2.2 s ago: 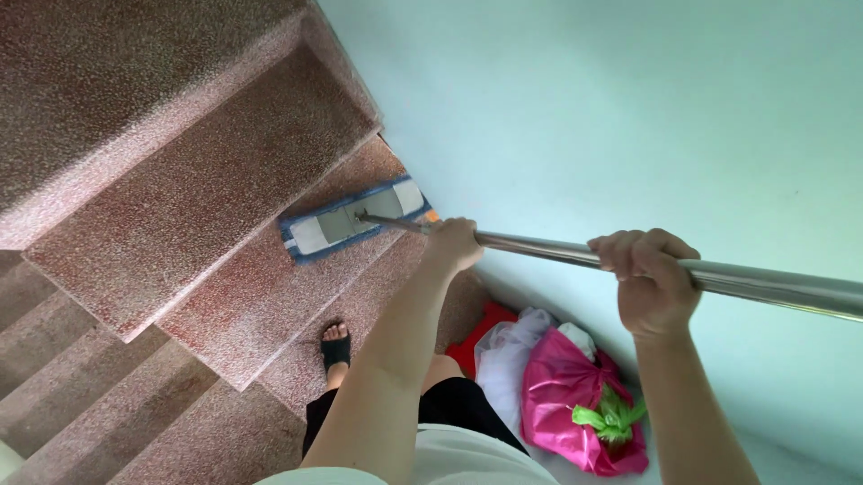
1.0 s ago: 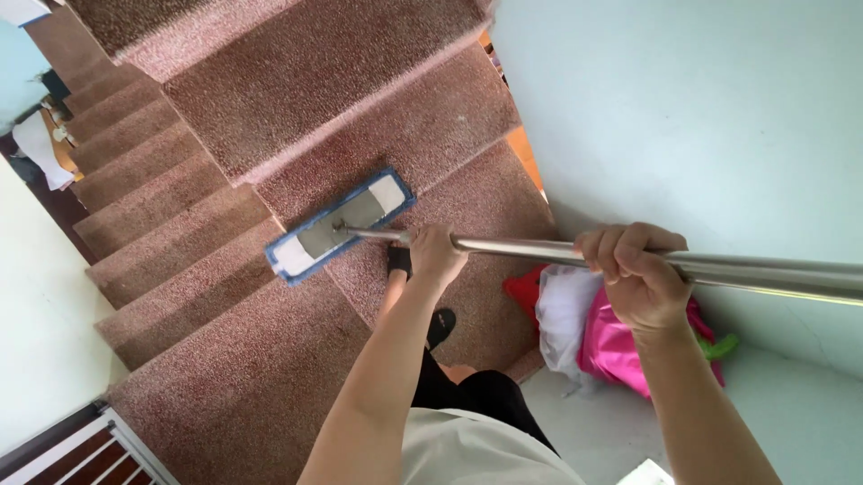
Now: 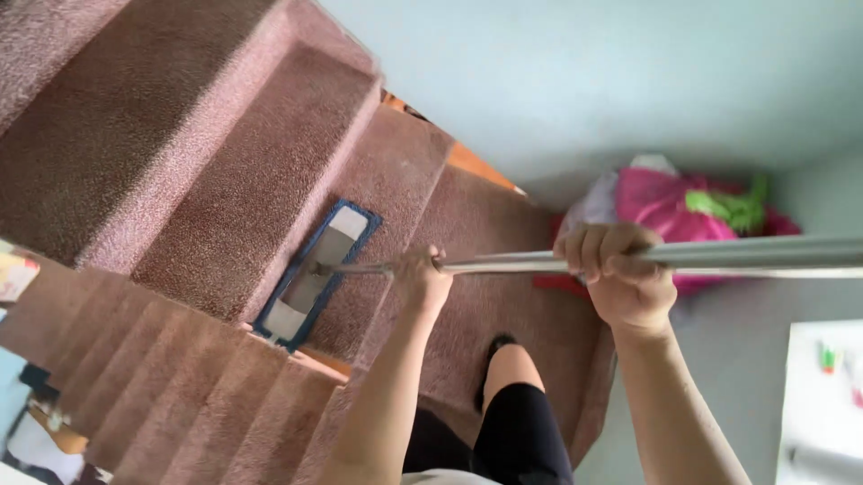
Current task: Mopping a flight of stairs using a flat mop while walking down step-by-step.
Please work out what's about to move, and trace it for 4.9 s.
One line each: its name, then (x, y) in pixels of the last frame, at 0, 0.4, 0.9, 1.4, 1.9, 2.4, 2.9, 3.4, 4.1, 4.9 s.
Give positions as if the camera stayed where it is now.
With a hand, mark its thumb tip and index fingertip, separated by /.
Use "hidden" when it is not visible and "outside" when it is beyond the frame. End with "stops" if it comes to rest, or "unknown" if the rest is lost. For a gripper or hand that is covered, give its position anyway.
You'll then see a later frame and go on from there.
flat mop with metal pole and blue pad: (461, 265) (440, 354) outside (418, 360) (448, 277) (470, 435) outside (473, 438) outside (500, 408)
left hand: (443, 252)/(438, 271) (439, 319)/(423, 319) (485, 425)/(468, 441) (422, 306)/(411, 318) (449, 255)/(441, 262) (480, 384)/(456, 394) (502, 444)/(486, 458) (473, 401)/(459, 407) (499, 437)/(498, 424) (500, 346)/(490, 352)
right hand: (617, 269)/(615, 279) (596, 425)/(596, 435) outside outside (490, 378)/(493, 386) outside outside outside outside outside

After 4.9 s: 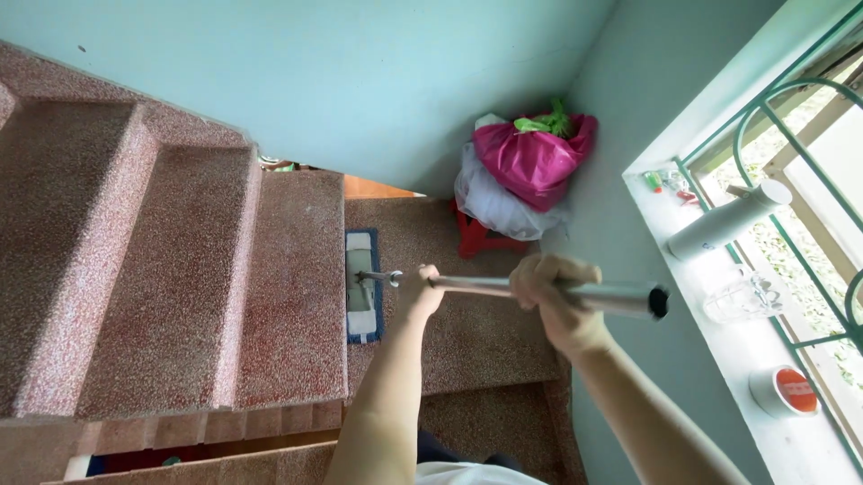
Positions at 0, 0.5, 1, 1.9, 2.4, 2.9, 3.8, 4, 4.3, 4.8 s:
flat mop with metal pole and blue pad: (452, 284) (484, 297) (467, 309) (460, 280) (562, 289) (462, 257) (502, 229) (464, 228) (485, 236) (544, 280)
left hand: (442, 275)/(437, 284) (473, 301)/(467, 312) (454, 315)/(446, 314) (445, 274)/(443, 278) (545, 293)/(539, 301) (449, 256)/(446, 265) (483, 243)/(482, 248) (447, 237)/(445, 245) (470, 249)/(466, 251) (530, 300)/(524, 307)
right hand: (529, 277)/(541, 300) (613, 191)/(633, 212) (553, 228)/(568, 247) (525, 289)/(542, 307) (676, 314)/(686, 333) (527, 267)/(533, 281) (577, 234)/(579, 253) (527, 234)/(533, 248) (552, 247)/(552, 264) (698, 299)/(682, 323)

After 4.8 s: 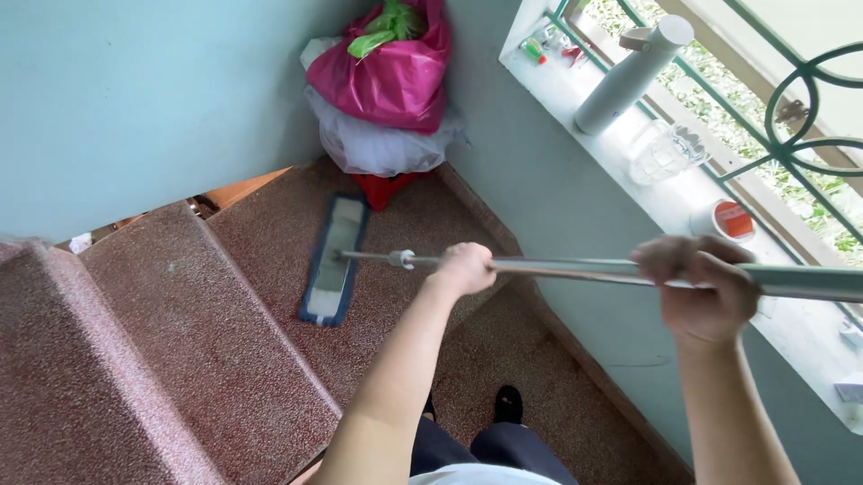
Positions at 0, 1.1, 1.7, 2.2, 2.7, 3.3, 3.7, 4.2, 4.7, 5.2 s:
flat mop with metal pole and blue pad: (502, 265) (707, 401) (555, 393) (547, 370) (418, 296) (536, 305) (547, 345) (429, 282) (468, 243) (479, 298)
left hand: (489, 271)/(486, 280) (654, 389)/(645, 374) (513, 371)/(508, 375) (512, 345)/(505, 363) (394, 299)/(390, 296) (517, 310)/(508, 305) (523, 346)/(517, 348) (409, 278)/(403, 287) (447, 245)/(443, 219) (464, 302)/(456, 307)
right hand: (700, 259)/(688, 291) outside (766, 404)/(750, 418) (762, 356)/(755, 370) (538, 319)/(536, 327) (743, 313)/(722, 339) (759, 342)/(743, 365) (538, 291)/(551, 304) (570, 268)/(570, 278) (630, 239)/(641, 264)

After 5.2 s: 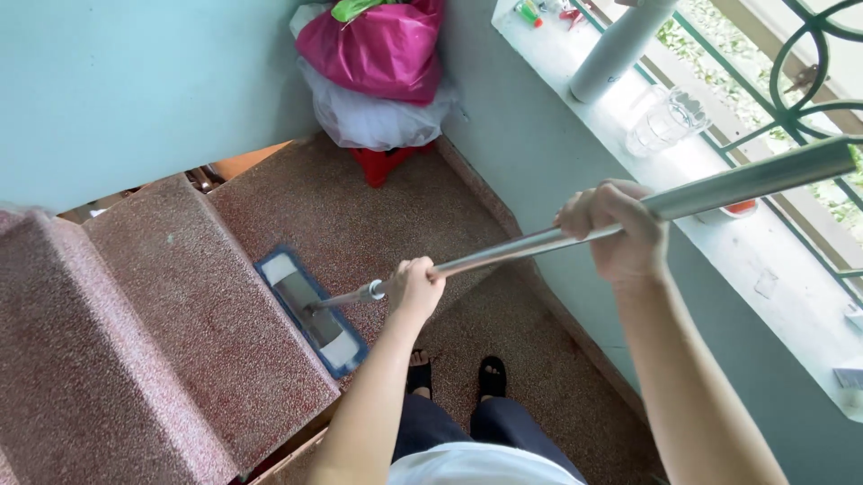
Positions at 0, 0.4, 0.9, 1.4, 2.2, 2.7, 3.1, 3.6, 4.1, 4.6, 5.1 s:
flat mop with metal pole and blue pad: (450, 268) (483, 313) (629, 286) (509, 327) (639, 275) (486, 307) (544, 266) (575, 297) (704, 435) (567, 284) (595, 326)
left hand: (444, 276)/(436, 280) (461, 320)/(455, 309) (587, 286)/(582, 278) (479, 334)/(473, 328) (600, 275)/(592, 270) (461, 309)/(453, 313) (520, 280)/(512, 278) (542, 297)/(540, 288) (654, 424)/(639, 426) (521, 279)/(516, 273) (553, 317)/(547, 307)
right hand: (594, 204)/(605, 231) (608, 297)/(616, 325) (812, 296)/(810, 328) (637, 290)/(648, 316) (823, 304)/(808, 331) (610, 280)/(616, 305) (710, 254)/(705, 278) (723, 368)/(705, 386) outside (691, 341)/(679, 349) (705, 403)/(697, 413)

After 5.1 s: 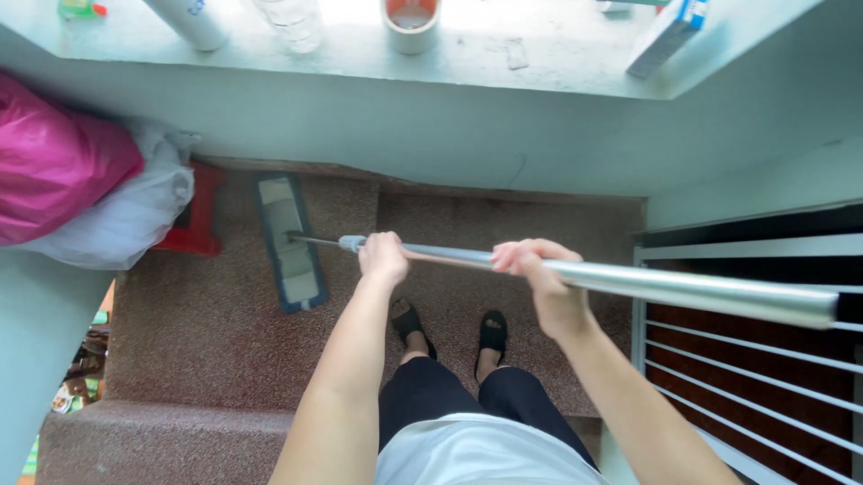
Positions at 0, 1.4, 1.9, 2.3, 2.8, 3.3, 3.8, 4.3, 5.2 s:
flat mop with metal pole and blue pad: (418, 252) (534, 374) (670, 394) (601, 393) (595, 375) (658, 405) (576, 362) (644, 390) (598, 401)
left hand: (404, 258)/(396, 252) (514, 356)/(512, 344) (620, 371)/(624, 370) (556, 362)/(559, 362) (562, 347)/(553, 345) (606, 380)/(607, 372) (534, 337)/(533, 330) (607, 373)/(602, 362) (561, 364)/(557, 358)
right hand: (516, 256)/(513, 274) (655, 414)/(661, 426) outside outside (728, 474)/outside outside (702, 448)/(706, 468) outside outside

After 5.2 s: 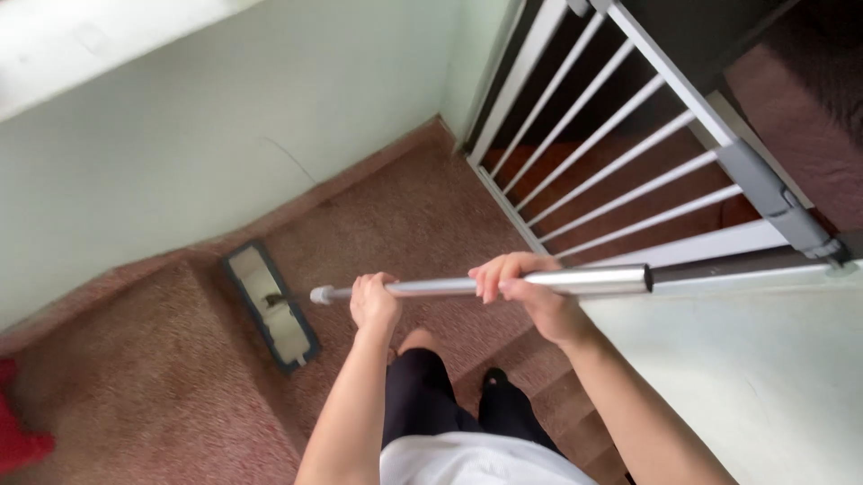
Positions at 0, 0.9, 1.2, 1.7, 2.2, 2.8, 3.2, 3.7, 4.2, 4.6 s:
flat mop with metal pole and blue pad: (407, 288) (581, 320) (466, 372) (434, 387) (572, 348) (453, 414) (555, 362) (554, 364) (451, 411) (388, 379)
left hand: (397, 283)/(393, 281) (547, 302)/(542, 308) (440, 354)/(441, 352) (414, 376)/(411, 362) (570, 345)/(555, 340) (437, 406)/(414, 373) (534, 355)/(534, 337) (537, 356)/(534, 350) (409, 396)/(392, 402) (361, 353)/(352, 348)
right hand: (503, 282)/(509, 299) (765, 349)/(767, 361) (593, 371)/(599, 388) (504, 400)/(501, 412) (698, 360)/(703, 375) (527, 401)/(539, 416) (674, 366)/(682, 384) (690, 369)/(693, 375) (528, 405)/(524, 415) (455, 397)/(454, 403)

